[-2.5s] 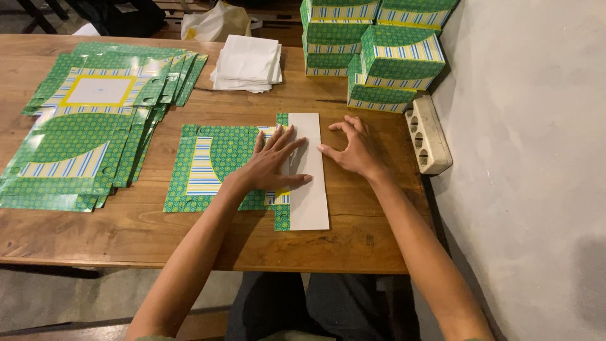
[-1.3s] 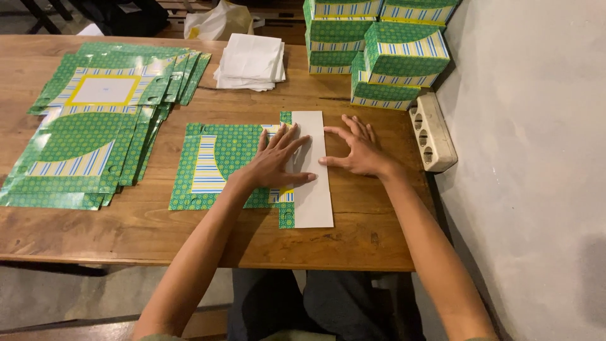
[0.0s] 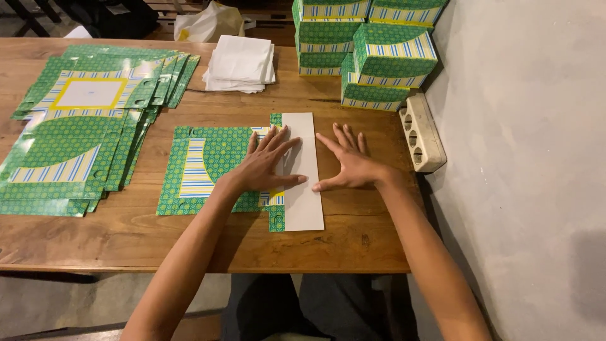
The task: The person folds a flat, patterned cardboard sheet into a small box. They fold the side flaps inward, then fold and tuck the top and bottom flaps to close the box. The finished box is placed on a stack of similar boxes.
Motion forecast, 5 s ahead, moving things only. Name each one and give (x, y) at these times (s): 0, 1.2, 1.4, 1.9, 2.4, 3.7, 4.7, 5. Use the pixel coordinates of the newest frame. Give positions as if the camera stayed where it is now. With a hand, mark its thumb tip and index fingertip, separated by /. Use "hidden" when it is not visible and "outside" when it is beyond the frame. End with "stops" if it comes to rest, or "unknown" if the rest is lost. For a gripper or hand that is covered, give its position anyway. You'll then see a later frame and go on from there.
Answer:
green patterned cardboard box sheet with white inside: (248, 171) (249, 171) (248, 171) (248, 172) (248, 171) (248, 171) (297, 138) (324, 70)
right hand: (313, 195)/(315, 135) (311, 158)/(322, 126) (311, 175)/(322, 127) (312, 185)/(318, 129) (312, 150)/(319, 128) (312, 174)/(319, 130) (372, 110)/(370, 88) (392, 122)/(393, 118)

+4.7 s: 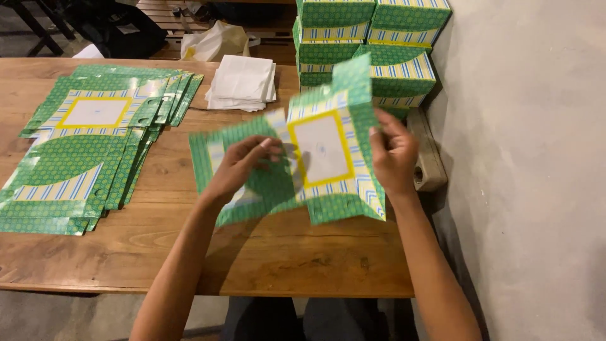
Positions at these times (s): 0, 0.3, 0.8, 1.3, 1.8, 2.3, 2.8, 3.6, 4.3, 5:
green patterned cardboard box sheet with white inside: (295, 159) (321, 95) (260, 159) (264, 171) (266, 169) (264, 169) (263, 163) (265, 162) (268, 158) (267, 157)
left hand: (270, 140)/(281, 140) (217, 116)/(242, 107) (185, 116)/(225, 112) (178, 118)/(170, 106) (291, 188)/(284, 151) (283, 197)/(278, 154) (267, 210)/(271, 158) (259, 200)/(272, 158) (260, 177)/(260, 147) (281, 183)/(289, 159)
right hand: (371, 132)/(368, 110) (390, 146)/(390, 142) (277, 224)/(254, 232) (274, 239)/(253, 246) (274, 236)/(256, 238) (321, 218)/(296, 211) (311, 204)/(300, 201) (316, 178)/(318, 152) (321, 174)/(327, 147) (315, 172)/(306, 159)

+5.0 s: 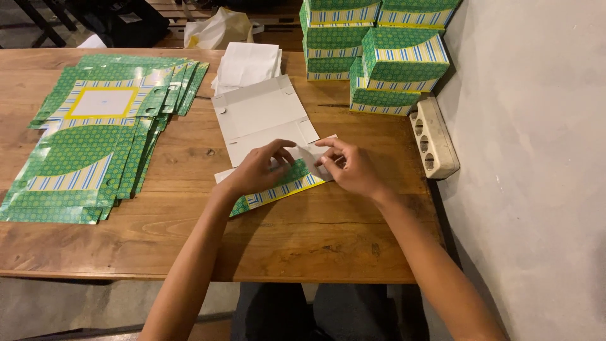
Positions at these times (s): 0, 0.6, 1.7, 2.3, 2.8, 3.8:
green patterned cardboard box sheet with white inside: (275, 144) (274, 144) (275, 155) (277, 166) (269, 166) (275, 159)
left hand: (289, 170)/(296, 146) (289, 156)/(295, 145) (293, 211)/(311, 192) (295, 249)/(305, 231) (249, 264)/(217, 236) (314, 199)/(314, 160)
right hand: (323, 159)/(314, 145) (320, 171)/(309, 157) (362, 217)/(351, 160) (344, 190)/(331, 169) (313, 213)/(303, 179) (319, 201)/(315, 170)

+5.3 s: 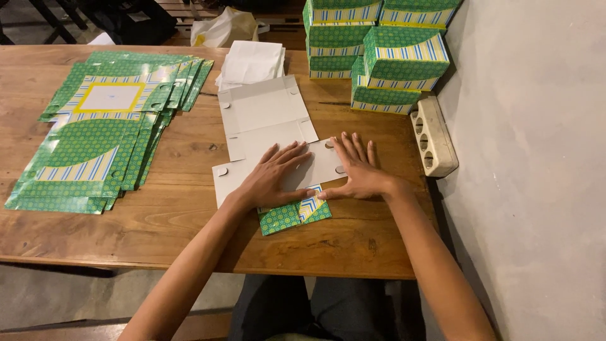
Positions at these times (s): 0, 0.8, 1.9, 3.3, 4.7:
right hand: (317, 202)/(332, 139) (316, 207)/(332, 140) (322, 211)/(327, 141) (324, 218)/(326, 142) (324, 219)/(323, 146)

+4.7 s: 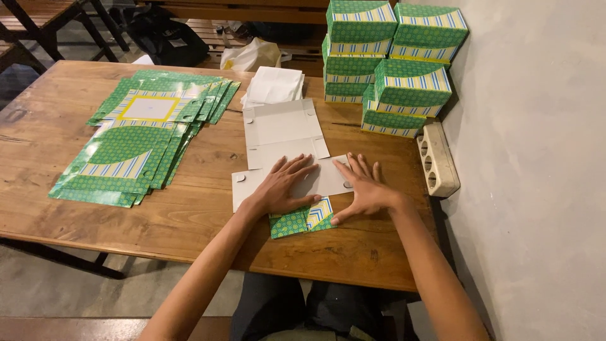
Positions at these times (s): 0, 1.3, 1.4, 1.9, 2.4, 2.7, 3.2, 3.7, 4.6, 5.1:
left hand: (319, 201)/(319, 166) (279, 212)/(272, 184) (277, 219)/(273, 188) (280, 251)/(277, 190) (273, 213)/(272, 184) (274, 203)/(270, 182) (277, 252)/(277, 190) (282, 225)/(275, 187) (283, 247)/(279, 190) (280, 214)/(274, 183)
right hand: (330, 227)/(333, 161) (289, 208)/(296, 176) stops

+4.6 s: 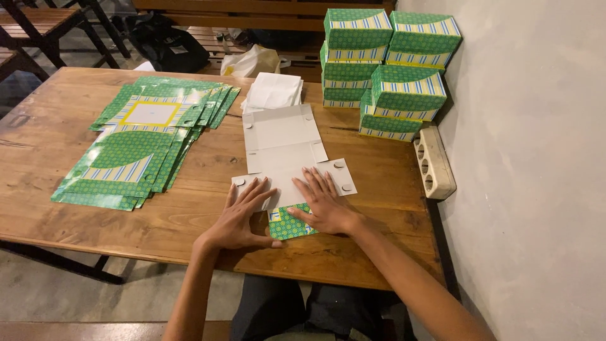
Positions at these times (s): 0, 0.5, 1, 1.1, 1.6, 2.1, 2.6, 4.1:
left hand: (280, 248)/(276, 192) (277, 216)/(272, 186) (276, 219)/(277, 192) (277, 225)/(278, 194) (277, 238)/(279, 199) (263, 232)/(261, 212) (266, 228)/(256, 212) (281, 217)/(261, 180)
right hand: (287, 211)/(293, 182) (287, 212)/(293, 182) (287, 211)/(292, 182) (287, 211)/(293, 182) (298, 204)/(296, 187) (338, 213)/(330, 196) (322, 213)/(304, 189) (316, 200)/(315, 194)

